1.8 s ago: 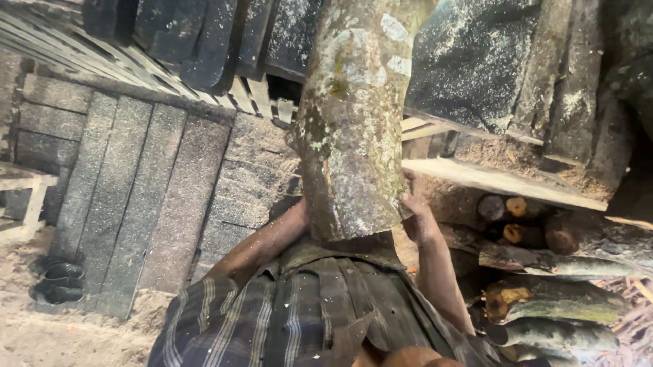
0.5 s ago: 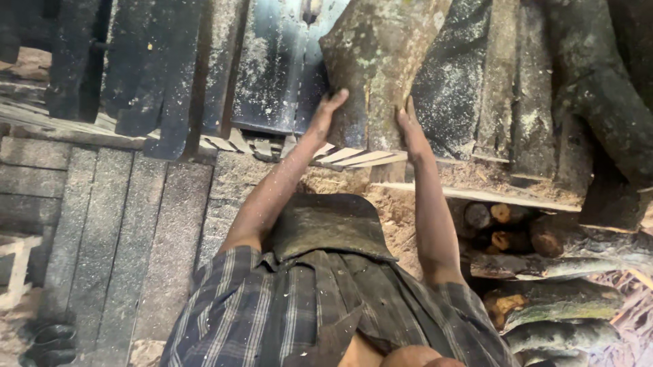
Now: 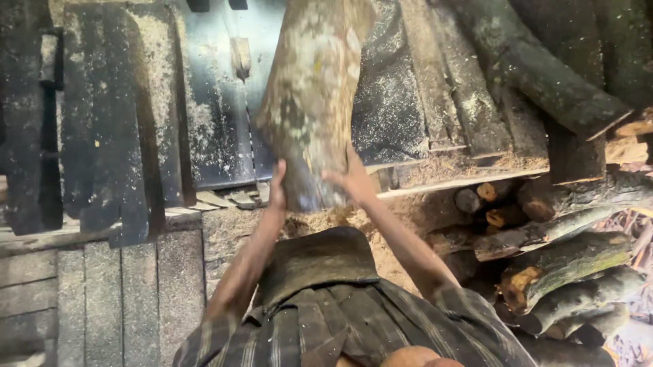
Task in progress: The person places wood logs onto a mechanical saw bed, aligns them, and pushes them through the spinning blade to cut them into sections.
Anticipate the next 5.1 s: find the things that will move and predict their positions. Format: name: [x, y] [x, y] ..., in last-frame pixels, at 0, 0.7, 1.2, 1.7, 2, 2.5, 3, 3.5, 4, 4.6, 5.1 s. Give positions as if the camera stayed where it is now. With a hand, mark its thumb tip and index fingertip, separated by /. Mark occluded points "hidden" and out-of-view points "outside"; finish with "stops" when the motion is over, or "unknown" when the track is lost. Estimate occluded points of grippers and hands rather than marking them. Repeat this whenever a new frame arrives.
thick lichen-covered log: [314, 92] [334, 152] [400, 191] [384, 183] [350, 190] [324, 177] [316, 172] [305, 167] [299, 152] [291, 124] [284, 100]
left hand: [281, 163]/[300, 162] [287, 213]/[301, 204] [345, 220]/[349, 220] [326, 255]/[331, 235] [313, 268]/[315, 252] [302, 270]/[289, 238] [301, 268]/[274, 234] [290, 260]/[266, 225] [283, 248]/[257, 214] [274, 216]/[253, 185] [261, 183]/[245, 158]
right hand: [318, 176]/[350, 140] [327, 245]/[372, 196] [423, 227]/[391, 215] [419, 231]/[387, 218] [409, 230]/[377, 217] [380, 259]/[367, 271] [350, 263]/[370, 223] [340, 257]/[352, 216] [333, 242]/[351, 202] [323, 213]/[339, 176] [314, 177]/[332, 146]

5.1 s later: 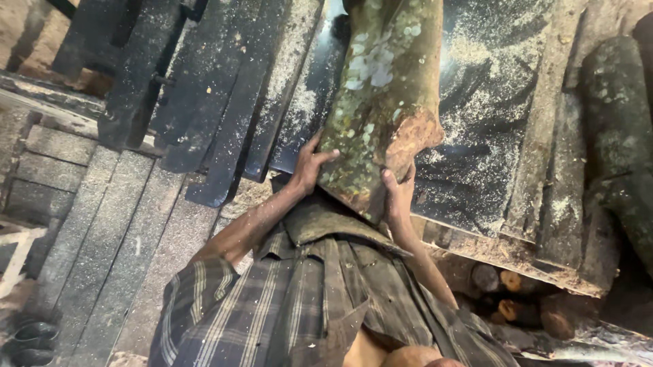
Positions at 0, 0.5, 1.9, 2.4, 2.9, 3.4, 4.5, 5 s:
thick lichen-covered log: [386, 97] [392, 80] [424, 5] [492, 59] [550, 147] stops
narrow bark-covered slab: hidden hidden hidden hidden [449, 146] [392, 183] [370, 136] [374, 101]
left hand: [335, 155]/[327, 129] [324, 103]/[330, 96] [312, 123]/[298, 105] [308, 128]/[296, 112] [326, 153]/[310, 133] [338, 266]/[335, 237] [329, 212]/[325, 187] [344, 160]/[342, 136]
right hand: [385, 172]/[408, 156] [393, 133]/[414, 117] [455, 41]/[482, 49] [448, 102]/[488, 87] [427, 167]/[473, 157] [351, 256]/[384, 232] [354, 193]/[371, 178] [368, 141]/[381, 130]

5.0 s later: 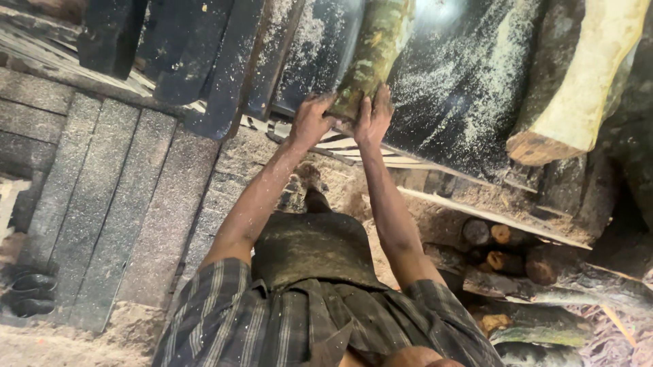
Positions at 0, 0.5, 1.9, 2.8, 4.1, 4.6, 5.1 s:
thick lichen-covered log: [576, 76] [576, 76] [576, 76] [576, 76] [576, 76] [576, 76] [593, 85]
narrow bark-covered slab: [375, 51] [377, 19] [443, 66] [390, 104] [358, 43] [353, 20] hidden
long dark guide plank: [233, 66] [233, 66] [299, 83] [403, 205] stops
left hand: [339, 122]/[338, 93] [344, 80]/[339, 49] [288, 160]/[276, 131] [354, 212]/[344, 170] [325, 124]/[324, 91] [332, 41]/[331, 6] [445, 196]/[449, 166]
right hand: [367, 99]/[383, 83] [377, 47]/[391, 34] [302, 103]/[321, 75] [348, 153]/[380, 134] [329, 92]/[361, 59] [331, 189]/[331, 181] [617, 137]/[608, 123]

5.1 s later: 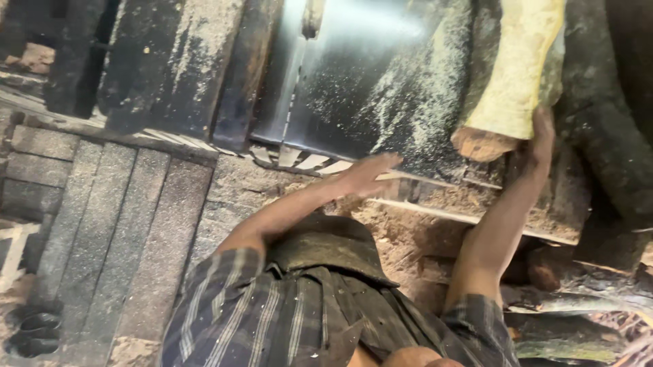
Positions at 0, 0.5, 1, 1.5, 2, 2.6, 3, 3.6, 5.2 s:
thick lichen-covered log: [515, 71] [535, 50] [457, 164] [454, 176] [453, 167] [451, 165] [386, 169] [391, 184] [385, 196]
long dark guide plank: [245, 73] [245, 73] [245, 73] [245, 73] [245, 73] [245, 73] [245, 73] [245, 73] [258, 227]
left hand: [399, 183]/[402, 156] [509, 104]/[492, 105] [413, 234]/[406, 198] [507, 165]/[504, 111] [446, 307]/[458, 250] [409, 258]/[401, 207] [343, 225]/[366, 224] [318, 214]/[319, 216] [321, 181]/[280, 149]
right hand: [536, 111]/[532, 102] [535, 113]/[563, 104] [462, 245]/[450, 235] [465, 253]/[458, 211] [460, 258]/[452, 221] [476, 245]/[448, 220] [394, 275]/[419, 230] [380, 288]/[416, 236] [402, 270]/[416, 226]

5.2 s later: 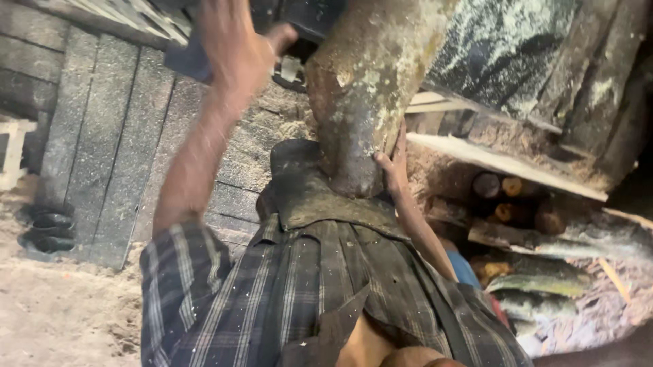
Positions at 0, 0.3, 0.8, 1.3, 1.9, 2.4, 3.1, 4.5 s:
thick lichen-covered log: [372, 87] [375, 72] [388, 32] [394, 21] outside outside outside outside
long dark guide plank: [199, 51] outside stops
left hand: [293, 37]/outside [338, 127]/[311, 90] [333, 112]/[306, 73] [333, 100]/[309, 75] [339, 61]/[325, 37] [349, 20]/[339, 0] [358, 80]/[355, 37] outside
right hand: [377, 159]/[401, 121] [367, 156]/[395, 119] [367, 153]/[399, 114] [360, 151]/[406, 105] [366, 113]/[415, 69] [382, 70]/[427, 33] [380, 46]/[425, 13] outside

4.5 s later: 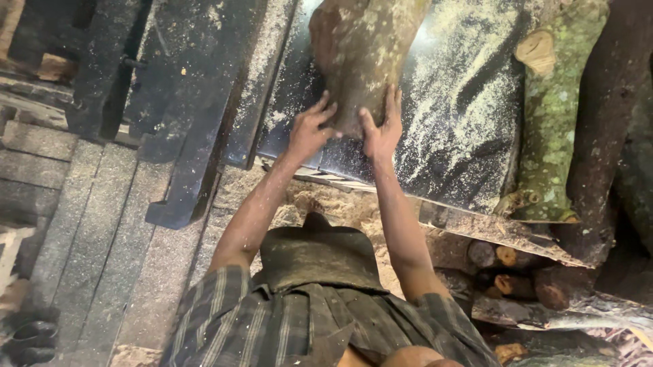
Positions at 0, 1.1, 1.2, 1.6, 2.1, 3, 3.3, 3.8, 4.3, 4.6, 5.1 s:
thick lichen-covered log: [362, 51] [366, 68] [366, 68] [366, 68] [366, 68] [348, 225] [320, 229] [330, 202] [322, 153] [334, 142] [334, 153]
long dark guide plank: [209, 114] [248, 114] [278, 135] [270, 172] [286, 149] stops
left hand: [339, 137]/[336, 104] [234, 221]/[210, 199] [251, 253]/[232, 237] [254, 276]/[238, 254] [325, 214]/[324, 193] [302, 230]/[315, 229] [285, 233]/[298, 224] [331, 263]/[300, 204] [327, 226]/[298, 164] [332, 208]/[304, 147] [329, 230]/[296, 162]
right hand: [359, 109]/[393, 83] [324, 102]/[343, 77] [271, 206]/[291, 163] [260, 252]/[274, 198] [304, 142]/[323, 95] [324, 250]/[383, 210] [314, 233]/[366, 196] [323, 214]/[374, 175] [320, 210]/[365, 168] [325, 190]/[367, 153] [346, 172]/[367, 152]

